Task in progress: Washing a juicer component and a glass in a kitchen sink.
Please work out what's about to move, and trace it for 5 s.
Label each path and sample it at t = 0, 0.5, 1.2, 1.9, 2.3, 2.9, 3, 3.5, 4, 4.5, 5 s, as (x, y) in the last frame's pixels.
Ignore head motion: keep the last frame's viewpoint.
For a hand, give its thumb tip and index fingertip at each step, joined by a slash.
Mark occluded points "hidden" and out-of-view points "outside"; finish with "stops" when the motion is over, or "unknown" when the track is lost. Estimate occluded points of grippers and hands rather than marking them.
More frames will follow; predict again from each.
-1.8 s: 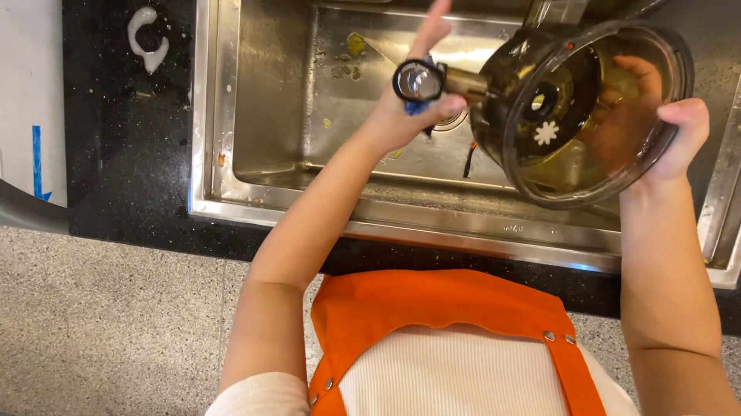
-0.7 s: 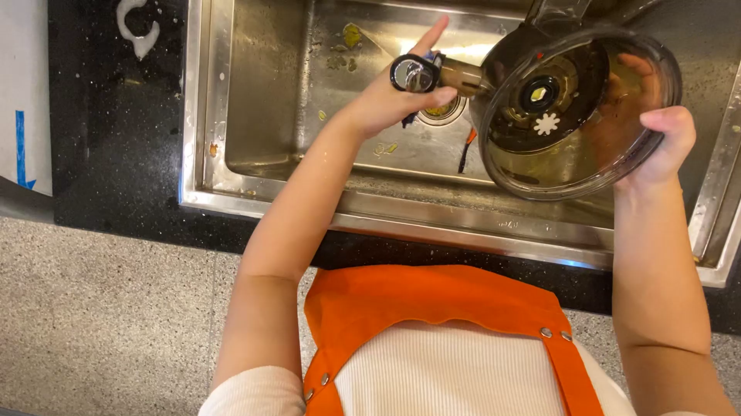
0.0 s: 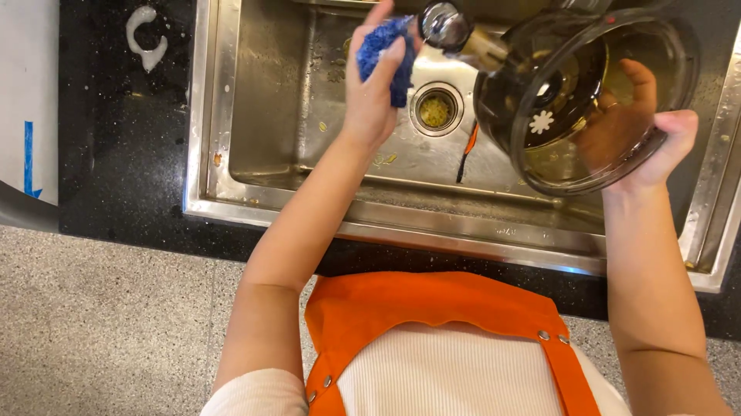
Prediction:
smoky transparent juicer bowl with spout: (573, 97) (567, 103) (565, 110) (570, 118) (571, 104) (565, 116) (568, 112) (567, 117) (566, 115) (563, 115) (569, 121)
blue sponge: (388, 55) (419, 83) (405, 95) (420, 112) (427, 87) (439, 73) (443, 61) (425, 73) (435, 71) (439, 106) (435, 92)
left hand: (405, 49)/(392, 20) (425, 86)/(436, 49) (428, 96)/(439, 52) (449, 125)/(467, 113) (437, 90)/(440, 36) (436, 110)/(458, 54) (438, 106)/(452, 39) (437, 100)/(443, 82) (439, 108)/(457, 56) (458, 113)/(458, 39) (452, 135)/(460, 51)
right hand: (663, 118)/(627, 72) (654, 112)/(608, 74) (649, 109)/(606, 75) (668, 107)/(603, 91) (665, 111)/(616, 82) (655, 116)/(610, 90) (658, 118)/(615, 90) (659, 110)/(608, 87) (659, 120)/(620, 88) (655, 110)/(603, 88) (658, 115)/(614, 91)

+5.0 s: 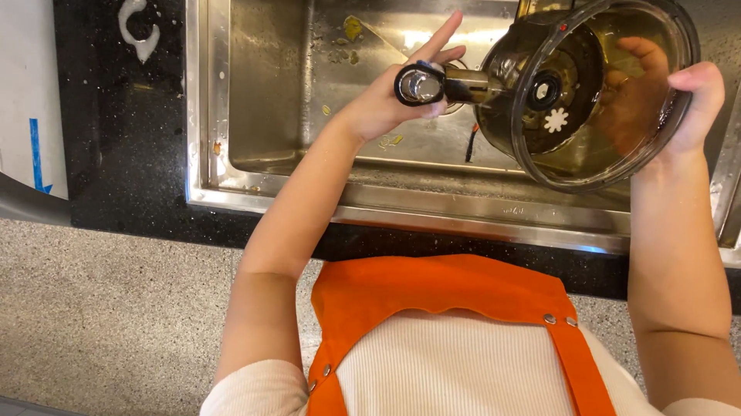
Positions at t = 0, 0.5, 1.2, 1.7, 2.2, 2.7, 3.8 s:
smoky transparent juicer bowl with spout: (575, 90) (568, 92) (583, 74) (636, 52) (613, 85) (587, 92) (567, 50)
blue sponge: (424, 69) (420, 55) (392, 51) (347, 4) outside outside outside
left hand: (447, 114)/(452, 23) (442, 82)/(439, 29) (410, 50)/(421, 23) outside outside outside outside
right hand: (674, 77)/(625, 54) (648, 95)/(623, 42) (685, 82)/(642, 44) outside/(702, 32) (709, 90)/(669, 49) (669, 95)/(645, 53) (638, 59)/(586, 52)

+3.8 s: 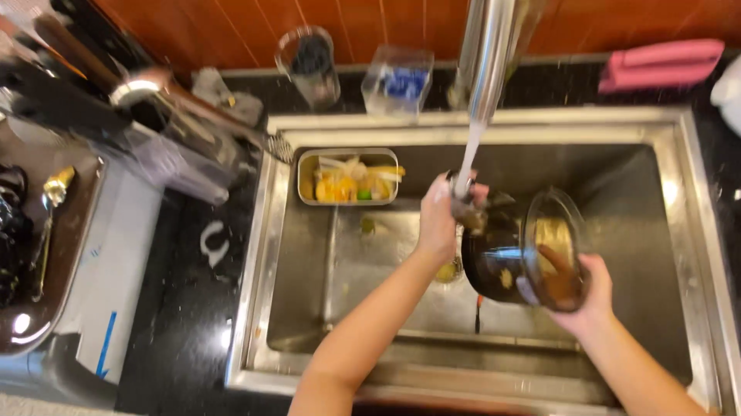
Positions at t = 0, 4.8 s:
smoky transparent juicer bowl with spout: (521, 248) (564, 226)
left hand: (447, 180)/(469, 175) (447, 210)/(452, 212)
right hand: (578, 253)/(542, 248) (658, 210)/(654, 218)

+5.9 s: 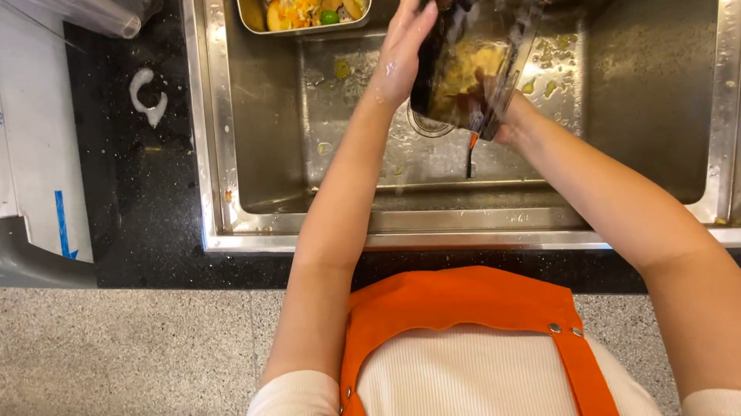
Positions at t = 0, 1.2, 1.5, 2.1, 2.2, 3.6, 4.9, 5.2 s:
smoky transparent juicer bowl with spout: (475, 64) (486, 54) (497, 53) (448, 64) (438, 63) (569, 74) (462, 58) (437, 66)
left hand: (430, 11)/outside (387, 36)/(400, 22) (425, 61)/(418, 13) (388, 49)/(399, 48) (383, 48)/(393, 54) (434, 0)/(448, 11) (352, 35)/(383, 20) (334, 52)/(385, 52)
right hand: (477, 66)/(451, 73) (539, 34)/(538, 38) (549, 30)/(551, 36) (511, 25)/(526, 25) (499, 30)/(523, 32) (662, 70)/(614, 23) (538, 25)/outside (502, 41)/(458, 35)

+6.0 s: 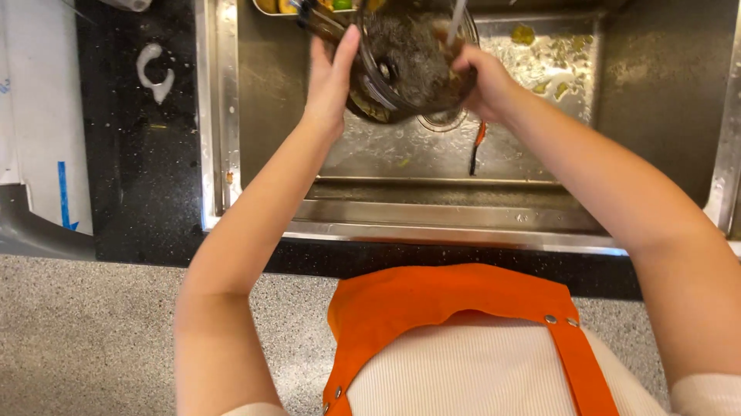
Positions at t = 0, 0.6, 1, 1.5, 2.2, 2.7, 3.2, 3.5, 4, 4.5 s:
smoky transparent juicer bowl with spout: (408, 60) (421, 38) (397, 23) (492, 52) (510, 87) (561, 49) (582, 44) (581, 27) (555, 46) (574, 45)
left hand: (356, 35)/(341, 26) (348, 42)/(312, 9) (354, 38)/outside (435, 76)/(441, 71) (491, 10)/(497, 2) (454, 12)/(450, 28) outside/(459, 13) outside (420, 9)/(436, 8) (455, 14)/outside
right hand: (456, 67)/(433, 55) (478, 8)/outside outside (546, 9)/outside (583, 9)/(576, 48) outside/(594, 1) (623, 1)/(581, 0) (643, 18)/(581, 13) (542, 40)/(520, 45) (582, 25)/(559, 27)

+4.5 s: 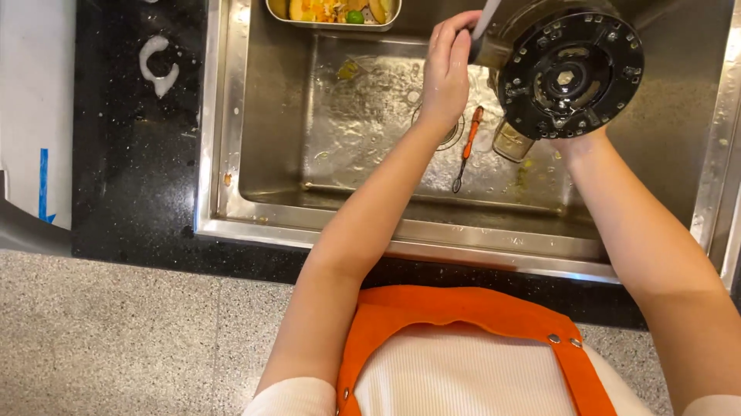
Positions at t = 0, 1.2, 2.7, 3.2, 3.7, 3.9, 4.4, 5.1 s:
smoky transparent juicer bowl with spout: (565, 72) (641, 101) hidden (675, 101) (647, 155) (628, 163) (664, 102) (206, 138)
left hand: (457, 31)/(475, 18) (515, 8)/(529, 52) (446, 19)/(444, 37) (475, 86)/(450, 93) outside outside outside/(555, 17) (132, 213)/(85, 197)
right hand: (573, 54)/(551, 52) (655, 97)/(629, 89) unknown

